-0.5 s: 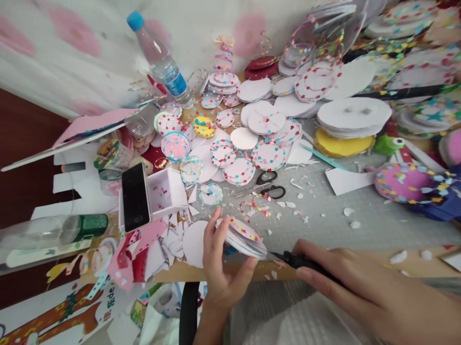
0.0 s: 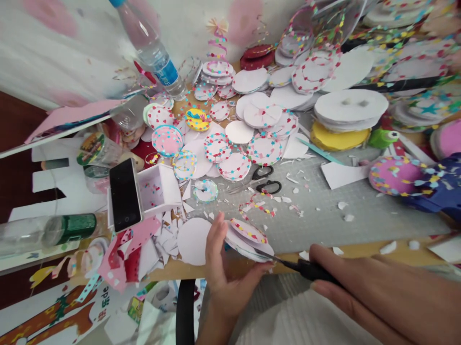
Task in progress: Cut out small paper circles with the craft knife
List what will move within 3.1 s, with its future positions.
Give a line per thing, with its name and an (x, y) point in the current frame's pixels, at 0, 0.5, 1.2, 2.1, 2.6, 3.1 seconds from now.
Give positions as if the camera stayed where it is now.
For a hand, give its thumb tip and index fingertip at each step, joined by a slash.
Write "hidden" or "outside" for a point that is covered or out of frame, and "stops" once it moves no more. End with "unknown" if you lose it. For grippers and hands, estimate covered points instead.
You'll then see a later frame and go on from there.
black craft knife: (318, 267) (322, 269) (302, 255) (301, 252) (307, 253) (300, 250)
thick stack of white paper circles: (247, 244) (247, 244) (245, 240) (240, 237) (254, 244) (251, 243)
left hand: (264, 261)/(223, 226) (264, 258)/(226, 229) (260, 252)/(221, 225) (255, 249)/(217, 222) (270, 255)/(234, 232) (268, 256)/(232, 230)

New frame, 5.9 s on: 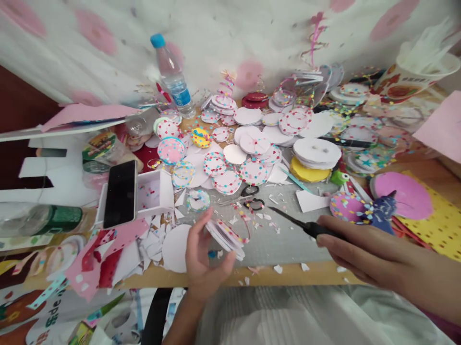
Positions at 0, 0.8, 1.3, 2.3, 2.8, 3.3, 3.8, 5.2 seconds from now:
black craft knife: (326, 233) (297, 227) (297, 227) (297, 227) (289, 223) (302, 219) (304, 254) (312, 270)
thick stack of white paper circles: (223, 240) (222, 244) (242, 259) (228, 254) (220, 241) (230, 246) (240, 233) (227, 236)
paper circle with colourful dotted trim: (230, 234) (231, 239) (247, 248) (236, 247) (221, 230) (234, 238) (239, 221) (229, 226)
left hand: (230, 248)/(210, 217) (236, 257)/(212, 214) (251, 277)/(243, 237) (243, 269)/(220, 219) (201, 229)/(215, 220) (232, 236)/(222, 227) (218, 231)/(215, 225) (234, 244)/(222, 219)
right hand: (335, 258)/(314, 246) (290, 279)/(277, 267) (259, 257)/(263, 249) (255, 260)/(244, 254) (290, 232)/(290, 213) (305, 232)/(301, 217) (305, 266)/(289, 232) (321, 289)/(291, 245)

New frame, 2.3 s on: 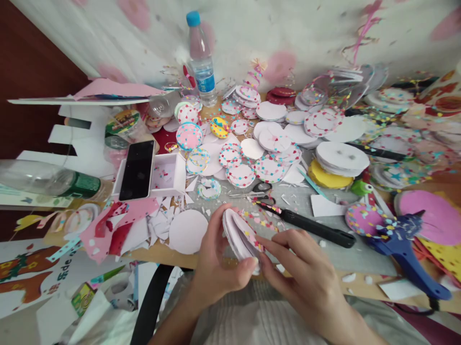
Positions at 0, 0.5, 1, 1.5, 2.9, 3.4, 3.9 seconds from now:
black craft knife: (311, 225) (302, 223) (316, 221) (316, 254) (321, 271) (304, 245) (292, 240)
thick stack of white paper circles: (238, 241) (230, 229) (238, 235) (249, 225) (236, 225) (233, 220) (232, 219)
paper circle with colourful dotted trim: (247, 236) (232, 218) (243, 228) (249, 213) (240, 216) (235, 212) (234, 211)
left hand: (253, 257)/(233, 207) (214, 213)/(226, 209) (242, 226)/(232, 217) (227, 219)/(225, 213) (242, 234)/(234, 208) (236, 228)/(228, 203) (235, 227)/(228, 201)
right hand: (264, 251)/(254, 244) (300, 232)/(303, 213) (316, 234)/(314, 220) (313, 267)/(301, 232) (326, 292)/(301, 244) (308, 262)/(281, 227) (295, 254)/(269, 227)

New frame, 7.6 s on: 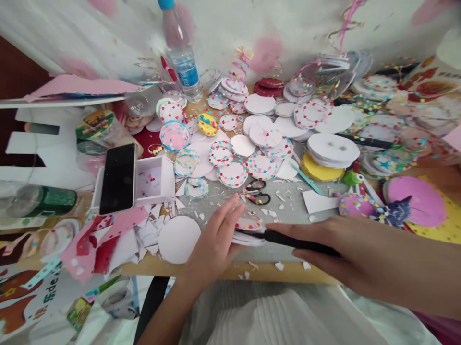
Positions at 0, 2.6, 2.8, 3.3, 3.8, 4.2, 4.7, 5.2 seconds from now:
black craft knife: (297, 242) (309, 249) (304, 247) (332, 255) (309, 242) (297, 239) (301, 240) (306, 242)
thick stack of white paper circles: (245, 236) (246, 233) (246, 232) (267, 239) (254, 233) (242, 232) (248, 236) (255, 234)
paper circle with colourful dotted trim: (249, 223) (250, 222) (249, 221) (267, 227) (255, 222) (244, 218) (250, 221) (258, 222)
left hand: (247, 240)/(250, 205) (264, 243)/(242, 195) (253, 237)/(237, 193) (264, 246)/(251, 201) (268, 246)/(260, 202) (238, 237)/(238, 195) (248, 237)/(244, 196) (262, 236)/(255, 195)
right hand: (301, 246)/(267, 232) (313, 255)/(283, 234) (304, 251)/(277, 230) (346, 257)/(302, 236) (318, 246)/(285, 232) (301, 243)/(273, 225) unknown

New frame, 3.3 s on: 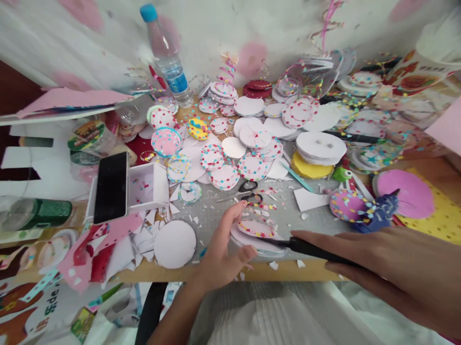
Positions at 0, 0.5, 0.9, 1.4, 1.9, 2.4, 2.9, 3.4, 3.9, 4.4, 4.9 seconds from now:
black craft knife: (318, 253) (297, 241) (288, 239) (291, 240) (295, 242) (283, 230) (313, 224) (309, 219) stops
thick stack of white paper circles: (258, 241) (245, 236) (234, 235) (239, 239) (246, 236) (231, 235) (234, 239) (238, 246) (228, 261) (183, 240) (184, 236)
paper circle with colourful dotted trim: (256, 229) (243, 224) (232, 222) (237, 224) (246, 224) (230, 219) (234, 227) (245, 246) (268, 245) (280, 243) (251, 247)
left hand: (252, 248)/(240, 204) (256, 247)/(247, 204) (226, 240)/(227, 199) (237, 239)/(231, 199) (251, 238)/(242, 198) (222, 231)/(222, 196) (230, 246)/(215, 207) (252, 276)/(227, 232) (239, 313)/(202, 259) (183, 267)/(163, 252) (258, 264)/(241, 271)
right hand: (331, 254)/(289, 236) (305, 245)/(273, 233) (290, 243)/(263, 226) unknown

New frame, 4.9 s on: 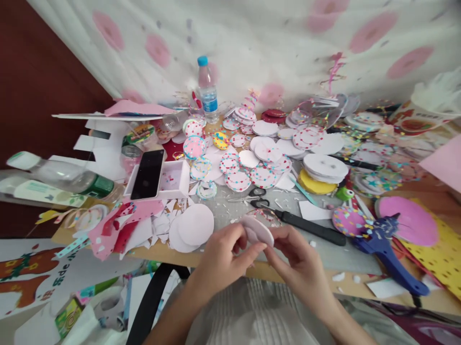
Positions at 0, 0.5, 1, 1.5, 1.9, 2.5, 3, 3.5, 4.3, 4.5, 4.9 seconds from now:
paper circle with colourful dotted trim: (257, 230) (258, 225) (262, 222) (257, 225) (259, 234) (256, 227) (258, 214) (254, 222) stops
small white paper scrap: hidden hidden hidden hidden hidden hidden hidden (242, 222) (236, 212) stops
left hand: (261, 245)/(246, 250) (249, 236)/(250, 242) (253, 234)/(255, 241) (252, 231)/(248, 240) (245, 236)/(244, 249) (248, 219)/(250, 239) (249, 228)/(256, 217) (244, 223)/(246, 238) (250, 219)/(249, 220) (252, 223)/(248, 217) (253, 222)/(248, 218)
right hand: (264, 247)/(263, 243) (265, 242)/(264, 238) (268, 238)/(265, 233) (265, 239)/(261, 235) (267, 237)/(270, 243) (264, 244)/(262, 239) (264, 230)/(260, 214) (260, 234)/(258, 225) (261, 237)/(264, 237) (260, 236)/(263, 238) (264, 238)/(264, 236)

